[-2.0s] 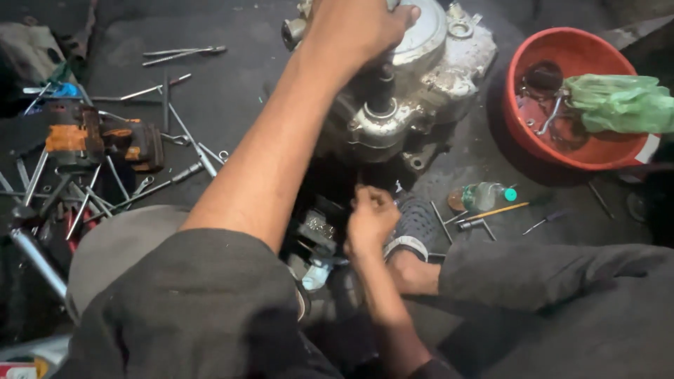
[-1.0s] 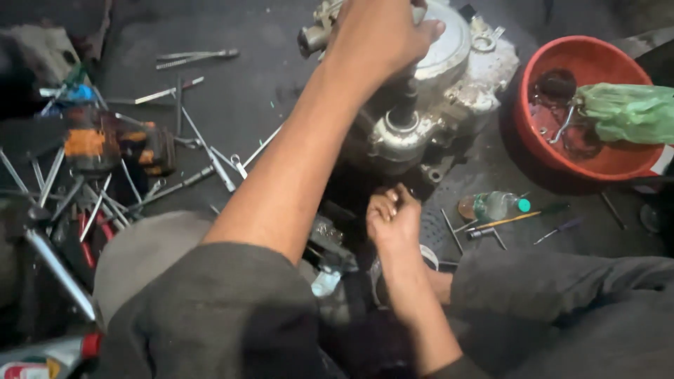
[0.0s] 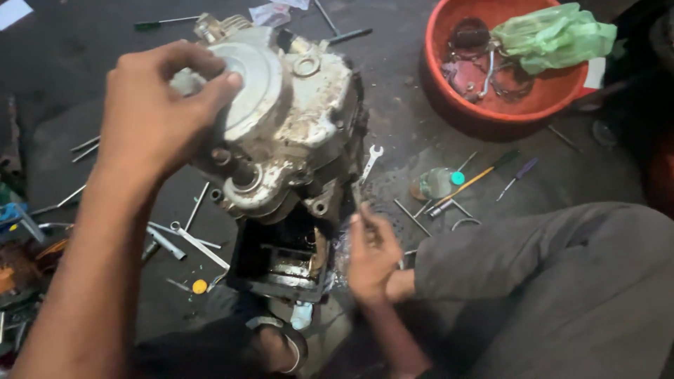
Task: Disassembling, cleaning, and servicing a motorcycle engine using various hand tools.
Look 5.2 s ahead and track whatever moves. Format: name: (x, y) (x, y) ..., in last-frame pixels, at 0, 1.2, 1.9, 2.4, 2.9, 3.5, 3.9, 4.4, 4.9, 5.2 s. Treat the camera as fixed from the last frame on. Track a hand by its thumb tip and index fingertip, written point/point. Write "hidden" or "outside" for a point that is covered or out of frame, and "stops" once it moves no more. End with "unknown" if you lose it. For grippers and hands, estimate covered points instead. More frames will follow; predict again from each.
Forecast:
slim steel chisel: (361, 211) (357, 223) (299, 190) (294, 211) (292, 209) (293, 209) (292, 209) (296, 162) (288, 159) (296, 176)
left hand: (233, 83)/(217, 72) (233, 78)/(214, 63) (228, 70)/(210, 61) (226, 73)/(206, 63) (223, 73)/(206, 65) (223, 74)/(205, 67) (223, 75)/(206, 69) (224, 82)/(208, 70) (229, 85)/(203, 65) (235, 85)/(209, 68)
right hand: (364, 224)/(369, 214) (360, 227)/(361, 223) (302, 219)/(299, 212) (300, 236)/(299, 225) (298, 235)/(295, 226) (298, 233)/(298, 223) (297, 237)/(298, 224) (309, 172)/(312, 147) (297, 169)/(303, 151) (289, 178)/(295, 160)

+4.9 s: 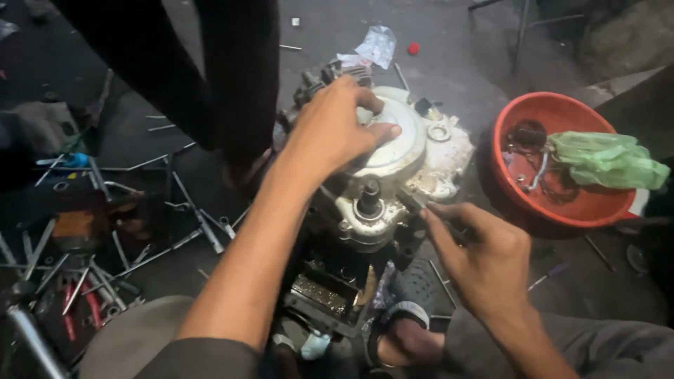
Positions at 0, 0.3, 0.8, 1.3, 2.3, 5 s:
dirty grey cloth rag: (363, 114) (371, 118) (370, 118) (376, 122) hidden (362, 97)
slim steel chisel: (423, 207) (424, 223) (427, 212) (432, 217) hidden hidden
left hand: (397, 134)/(374, 110) (402, 136)/(379, 114) (404, 139)/(383, 116) (410, 142)/(389, 118) (402, 138)/(389, 109) (377, 88)/(381, 67)
right hand: (431, 219)/(438, 205) (419, 223)/(427, 209) (425, 233)/(429, 214) (436, 244)/(438, 222) (430, 222)/(417, 205) unknown

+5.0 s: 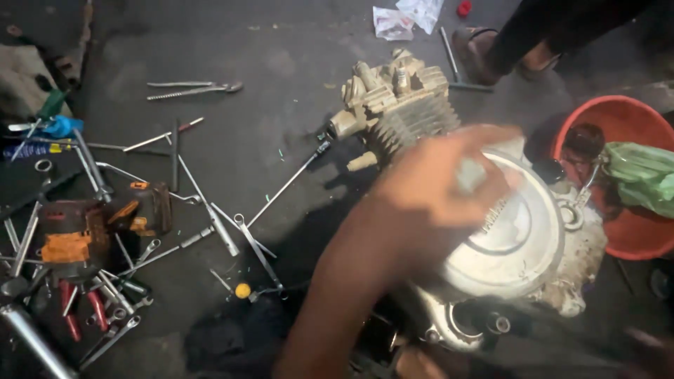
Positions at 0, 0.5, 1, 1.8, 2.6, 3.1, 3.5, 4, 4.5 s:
dirty grey cloth rag: (471, 175) (269, 69) (353, 123) (435, 176) (419, 164) (426, 168) (425, 146) (435, 160) (434, 164)
slim steel chisel: hidden hidden (522, 322) outside (493, 369) (461, 358) (474, 357) (495, 354) (495, 354)
left hand: (508, 175)/(503, 132) (293, 15)/outside (481, 170)/(484, 132) (478, 163)/(470, 132) (465, 156)/(452, 137) (471, 160)/(456, 146) (467, 144)/(450, 129) (485, 152)/(468, 137) (480, 153)/(464, 148)

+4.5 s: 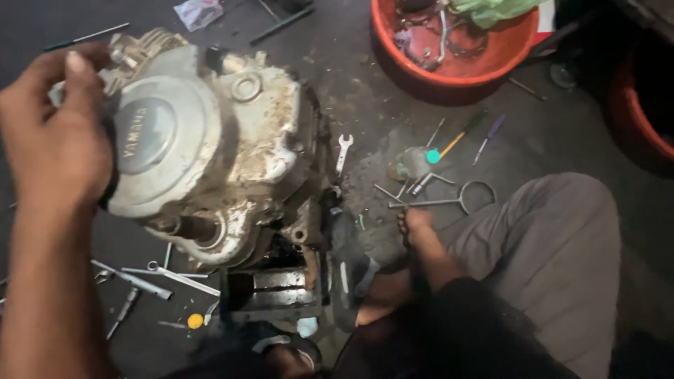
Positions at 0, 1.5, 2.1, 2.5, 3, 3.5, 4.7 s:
dirty grey cloth rag: (58, 95) (85, 94) (74, 90) (57, 99) (76, 128) (62, 123) (247, 353)
yellow and orange hacksaw blade: hidden hidden (360, 197) (360, 197) (370, 200) (379, 204) (471, 124)
left hand: (82, 56)/(101, 60) (108, 63)/(115, 59) (88, 59)/(97, 54) (74, 69)/(89, 66) (82, 90)/(105, 79) (64, 84)/(90, 75) (132, 348)/(219, 293)
right hand: (407, 208)/(406, 212) (341, 164)/(343, 150) (417, 174)/(417, 170) (393, 198)/(393, 187) (374, 190)/(370, 185) (400, 175)/(404, 175) (443, 221)/(440, 217)

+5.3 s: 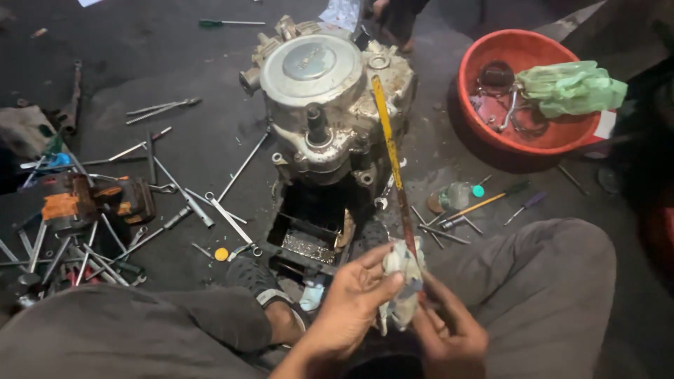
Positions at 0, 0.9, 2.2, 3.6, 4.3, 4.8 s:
dirty grey cloth rag: (403, 282) (484, 221) (488, 260) (491, 213) (471, 271) (404, 288)
yellow and orange hacksaw blade: (398, 184) (486, 209) (513, 177) (540, 207) (515, 197) (518, 198)
left hand: (401, 278)/(406, 248) (500, 216)/(474, 186) (472, 228)/(490, 223) (494, 189)/(497, 174) (490, 273)/(478, 259) (403, 296)/(385, 268)
right hand: (418, 305)/(425, 280) (470, 331)/(473, 322) (487, 297)/(486, 287) (495, 335)/(498, 322) (514, 182)/(487, 191) (539, 169)/(517, 166)

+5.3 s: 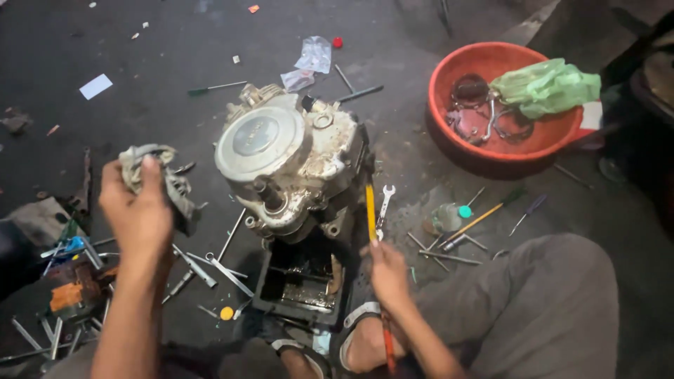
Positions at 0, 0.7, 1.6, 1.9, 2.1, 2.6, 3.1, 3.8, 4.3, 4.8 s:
dirty grey cloth rag: (158, 177) (205, 141) (214, 147) (224, 150) (232, 153) (238, 156) (235, 156) (234, 155) (207, 150) (220, 156)
yellow and orange hacksaw blade: (379, 276) (384, 283) (354, 299) (348, 300) (350, 303) (353, 309) (374, 292) (360, 300) (359, 277) (359, 260)
left hand: (156, 163)/(152, 165) (221, 129)/(205, 133) (233, 134)/(218, 141) (244, 137)/(225, 141) (258, 143)/(233, 144) (269, 149)/(237, 147) (268, 151)/(236, 149) (268, 149)/(234, 148) (240, 139)/(215, 142) (232, 144)/(228, 132)
right hand: (380, 240)/(368, 252) (385, 267)/(370, 280) (355, 290)/(340, 302) (352, 289)/(338, 303) (350, 286)/(337, 301) (355, 286)/(346, 305) (365, 260)/(368, 292) (361, 272)/(358, 307) (362, 260)/(347, 269) (361, 265)/(351, 225)

